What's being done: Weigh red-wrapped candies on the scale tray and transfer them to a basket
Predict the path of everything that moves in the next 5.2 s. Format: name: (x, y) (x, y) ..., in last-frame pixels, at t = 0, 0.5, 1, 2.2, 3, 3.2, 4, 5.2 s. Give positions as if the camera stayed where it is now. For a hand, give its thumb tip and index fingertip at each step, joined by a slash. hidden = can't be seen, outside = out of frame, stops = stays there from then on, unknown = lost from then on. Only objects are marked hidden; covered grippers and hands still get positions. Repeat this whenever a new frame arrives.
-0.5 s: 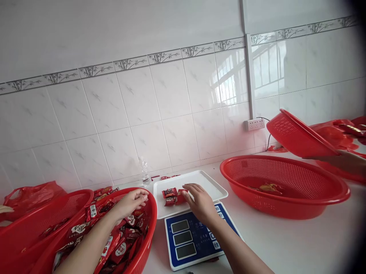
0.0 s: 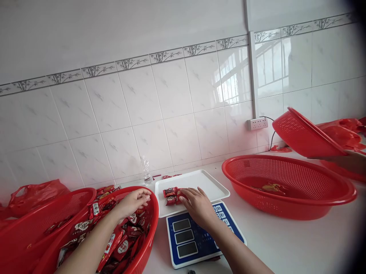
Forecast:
left hand: (152, 197)/(152, 196) (152, 197)/(152, 197) (152, 197)/(153, 196) (151, 199)/(152, 198) (157, 200)/(159, 200) (167, 198)/(168, 194) unknown
right hand: (181, 196)/(177, 193) (196, 182)/(194, 172) (215, 172)/(206, 170) (214, 173)/(203, 170) (181, 197)/(178, 193) (181, 196)/(177, 192) (188, 189)/(185, 180) (192, 184)/(190, 177)

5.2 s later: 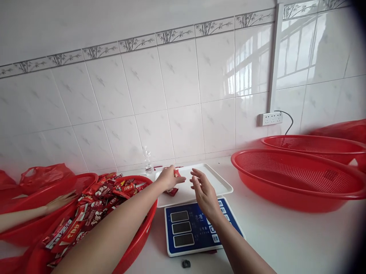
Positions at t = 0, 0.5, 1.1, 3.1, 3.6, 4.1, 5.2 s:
bunch of red-wrapped candies: (174, 181) (179, 186) (179, 170) hidden hidden hidden hidden
small red-wrapped candy: hidden hidden hidden hidden hidden (126, 185) (173, 191)
left hand: (186, 178)/(177, 174) (190, 189)/(177, 182) (189, 171)/(182, 172) (137, 206)/(141, 203) (141, 211)/(141, 208) (141, 181)/(140, 185) (142, 193)/(144, 188)

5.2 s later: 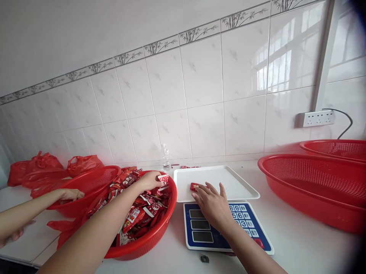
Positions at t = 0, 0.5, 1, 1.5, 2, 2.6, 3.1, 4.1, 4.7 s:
red and gold wrapped candy: hidden hidden (153, 185) (177, 176) (187, 188) (187, 188) hidden hidden hidden
red and white candy packet: hidden hidden hidden hidden (165, 183) (177, 183) (193, 187) stops
left hand: (163, 187)/(164, 183) (160, 202)/(165, 196) (151, 184)/(154, 182) (177, 174)/(179, 172) (165, 188)/(166, 182) (172, 179)/(176, 173) (187, 184)/(189, 175) (162, 197)/(166, 192) (158, 186)/(162, 184)
right hand: (195, 194)/(193, 189) (195, 194)/(193, 188) (195, 193)/(192, 188) (196, 193)/(193, 189) (197, 192)/(195, 189) (201, 188)/(201, 191) (203, 186)/(202, 188) (203, 186)/(202, 183) (202, 186)/(200, 184)

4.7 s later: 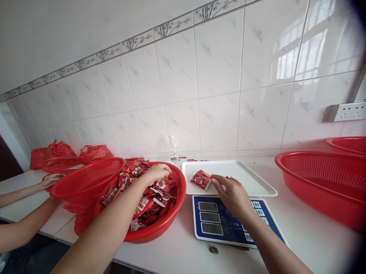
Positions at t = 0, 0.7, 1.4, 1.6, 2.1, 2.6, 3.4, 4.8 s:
dark red wrapped candy: hidden (169, 180) (169, 172) (180, 168) hidden hidden hidden hidden
left hand: (167, 176)/(170, 175) (171, 186)/(173, 185) (172, 174)/(170, 175) (180, 170)/(179, 171) (211, 192)/(209, 171) (213, 173)/(213, 172) (206, 172)/(202, 171) (221, 177)/(215, 171)
right hand: (213, 179)/(210, 177) (212, 180)/(209, 178) (214, 179)/(210, 177) (221, 176)/(216, 174) (227, 176)/(220, 173) stops

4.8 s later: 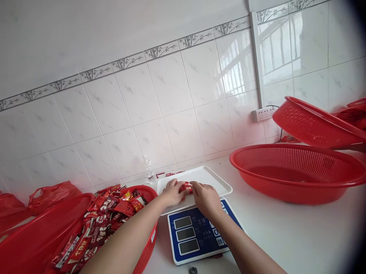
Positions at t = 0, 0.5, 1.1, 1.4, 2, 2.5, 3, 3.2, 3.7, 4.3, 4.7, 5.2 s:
handful of assorted red candy packets: (186, 188) (187, 190) (180, 191) (180, 191) (180, 191) (175, 188) (178, 175) (182, 175) (155, 182) (145, 185) (146, 187) (150, 190)
left hand: (190, 188)/(186, 183) (187, 185)/(186, 181) (155, 195)/(154, 197) (147, 224)/(152, 223) (144, 209)/(149, 202) (144, 209)/(151, 201) (145, 211)/(152, 202) (147, 208)/(152, 200) (139, 179)/(155, 176) (136, 178)/(142, 180) (139, 178)/(147, 181) (142, 179)/(153, 182)
right hand: (194, 186)/(190, 186) (195, 188)/(188, 183) (193, 188)/(189, 184) (191, 190)/(189, 186) (176, 196)/(178, 183) (164, 199)/(165, 193) (169, 172)/(174, 178) (174, 163)/(176, 172) (155, 167)/(150, 173) (137, 186)/(136, 180) (142, 189)/(141, 176) (146, 192)/(143, 181)

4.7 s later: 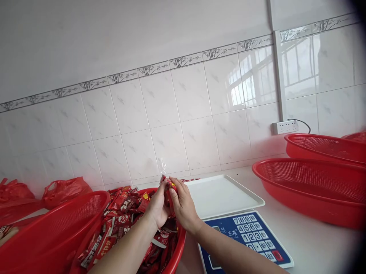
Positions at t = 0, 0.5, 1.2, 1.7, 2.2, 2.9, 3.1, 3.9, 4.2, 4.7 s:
handful of assorted red candy packets: (169, 190) (174, 193) (179, 199) (178, 196) (180, 199) (180, 202) (180, 202) (180, 201) (180, 195) (144, 184)
left hand: (168, 179)/(173, 182) (173, 179)/(182, 184) (183, 192)/(185, 195) (189, 196)/(188, 190) (191, 203)/(187, 192) (190, 202)/(187, 194) (191, 203)/(187, 195) (190, 201)/(188, 193) (189, 201)/(186, 191) (154, 186)/(148, 178)
right hand: (172, 190)/(169, 177) (178, 194)/(173, 182) (185, 203)/(181, 187) (185, 205)/(183, 187) (188, 205)/(184, 191) (191, 202)/(186, 189) (192, 202)/(186, 191) (193, 202)/(188, 188) (195, 200)/(193, 185) (199, 199)/(196, 185)

